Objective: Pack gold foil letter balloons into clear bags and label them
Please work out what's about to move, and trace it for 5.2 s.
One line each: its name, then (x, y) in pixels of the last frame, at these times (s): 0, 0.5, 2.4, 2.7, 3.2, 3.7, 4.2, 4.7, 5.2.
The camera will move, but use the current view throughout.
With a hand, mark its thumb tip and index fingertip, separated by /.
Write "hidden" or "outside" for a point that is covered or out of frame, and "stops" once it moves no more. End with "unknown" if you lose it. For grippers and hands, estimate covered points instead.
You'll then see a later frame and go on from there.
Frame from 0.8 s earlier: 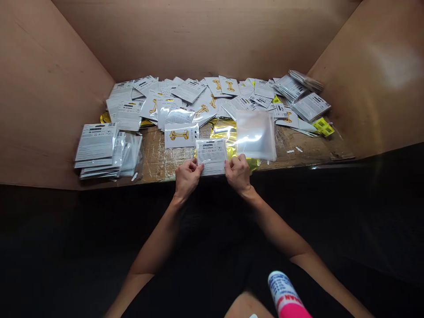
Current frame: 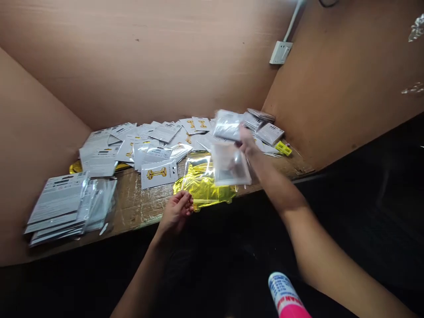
clear bag of packaged balloon cards: (229, 125) (246, 121) stops
thick stack of white balloon packets: (60, 205) (53, 210) (125, 196) (171, 202) (187, 202) (184, 200) (181, 198) (176, 196) (175, 198)
left hand: (191, 191)/(188, 196) (99, 223)/(53, 215) (129, 208)/(122, 195) (156, 212)/(162, 195) (182, 212)/(179, 200) (173, 210)/(165, 199) (159, 207)/(166, 195) (158, 207)/(166, 204) (159, 210)/(163, 205)
right hand: (237, 118)/(233, 134) (135, 181)/(137, 193) (131, 212)/(133, 192) (170, 202)/(171, 192) (190, 198)/(194, 195) (195, 192)/(194, 189) (192, 191)/(192, 187) (196, 186)/(193, 187) (196, 188)/(192, 187)

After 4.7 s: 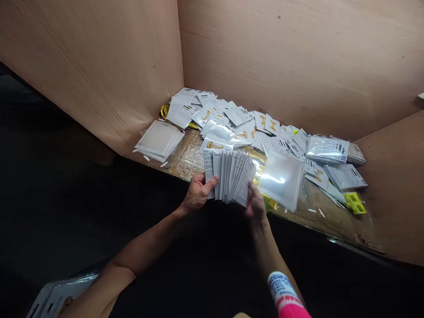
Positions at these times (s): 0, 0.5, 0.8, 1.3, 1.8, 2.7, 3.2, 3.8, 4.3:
thick stack of white balloon packets: (229, 176) (229, 177) (230, 177) (230, 177) (227, 177) (232, 178) (240, 174) (232, 173) (231, 157)
left hand: (219, 176)/(220, 177) (218, 179)/(218, 177) (211, 172)/(215, 172) (207, 173)/(211, 174) (214, 179)/(215, 175) (220, 183)/(216, 176) (205, 173)/(203, 169) (213, 172)/(215, 171) (219, 170)/(207, 152)
right hand: (249, 179)/(242, 177) (249, 180)/(242, 177) (252, 182)/(245, 178) (256, 182)/(250, 177) (251, 182)/(245, 181) (257, 184)/(250, 180) (266, 181)/(259, 177) (260, 179)/(253, 173) (231, 171)/(236, 164)

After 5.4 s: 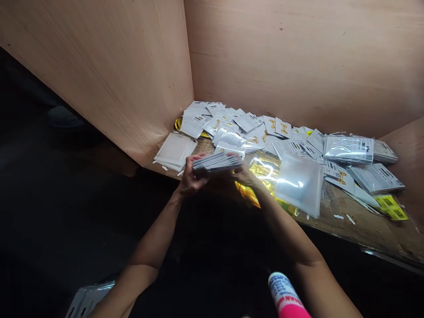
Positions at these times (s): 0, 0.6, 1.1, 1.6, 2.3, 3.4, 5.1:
thick stack of white balloon packets: (217, 163) (213, 166) (236, 165) (227, 162) (293, 212) (272, 224) (259, 210)
left hand: (210, 181)/(200, 162) (217, 171)/(212, 167) (241, 180)/(229, 166) (222, 168)/(216, 165) (285, 197)/(275, 189) (253, 200)/(242, 194) (244, 192)/(245, 197)
right hand: (224, 178)/(223, 158) (218, 175)/(219, 168) (241, 175)/(242, 171) (232, 182)/(237, 161) (292, 221)/(295, 211) (284, 222)/(272, 217) (265, 207)/(267, 200)

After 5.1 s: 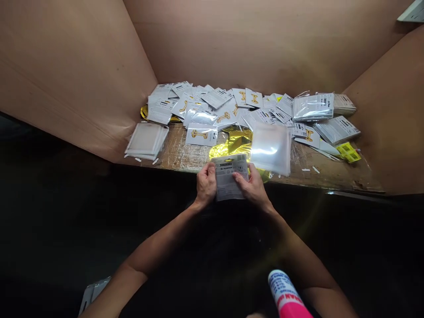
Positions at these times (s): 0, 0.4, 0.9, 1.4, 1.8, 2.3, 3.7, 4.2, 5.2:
thick stack of white balloon packets: (231, 177) (210, 144) (199, 145) (198, 146) (177, 141) (177, 137) (180, 150) (181, 152) (350, 140)
left hand: (214, 163)/(219, 169) (199, 145)/(192, 132) (193, 156)/(187, 143) unknown
right hand: (234, 172)/(238, 167) (215, 152)/(220, 136) (211, 151)/(209, 144) (204, 152)/(206, 147) (183, 152)/(188, 140) (182, 167)/(183, 171) (204, 167)/(196, 169) (199, 152)/(200, 159) (369, 129)/(347, 139)

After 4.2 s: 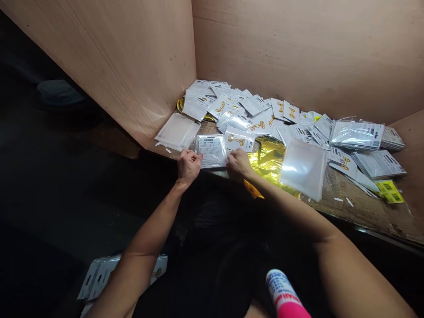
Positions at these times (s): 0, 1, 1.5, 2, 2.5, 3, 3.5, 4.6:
thick stack of white balloon packets: (211, 151) (404, 179) (401, 159) stops
stack of empty clear bags: (304, 169) (304, 169) (304, 169) (323, 175) (325, 173) (338, 163) stops
small bunch of gold letter balloon packets: hidden (241, 139) (241, 139) (241, 139) (241, 139) (237, 134) (234, 110) (204, 104)
left hand: (202, 153)/(198, 162) (262, 161)/(252, 159) (280, 176)/(278, 168) (286, 188)/(287, 172) (252, 111)/(250, 116) (238, 150)/(248, 130) (234, 99)/(234, 102) (221, 91)/(230, 104)
right hand: (230, 155)/(229, 162) outside/(396, 177) (334, 167)/(331, 178) (327, 174)/(326, 176) (337, 168)/(342, 167) (261, 126)/(268, 127) (288, 113)/(293, 111) (228, 124)/(218, 122)

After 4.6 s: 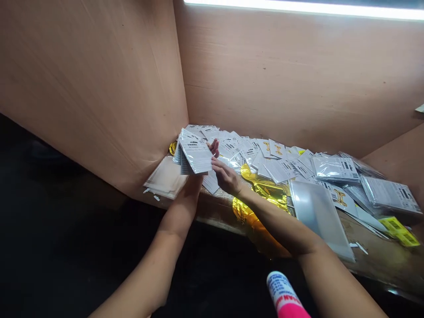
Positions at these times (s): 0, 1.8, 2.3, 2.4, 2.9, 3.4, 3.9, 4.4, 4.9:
small bunch of gold letter balloon packets: (193, 152) (197, 154) (210, 154) (213, 154) (229, 153) (241, 164) (326, 203) (276, 210) (266, 217)
few gold letter balloon packets: hidden hidden hidden hidden hidden hidden hidden (227, 158) (217, 156)
left hand: (209, 140)/(219, 148) (206, 146)/(206, 148) unknown
right hand: (217, 170)/(207, 169) (243, 148)/(242, 146) (240, 143)/(245, 145) (240, 136)/(252, 143) (245, 146)/(242, 140) (245, 175)/(246, 164) (337, 217)/(330, 203) (260, 225)/(267, 213) (233, 170)/(241, 166)

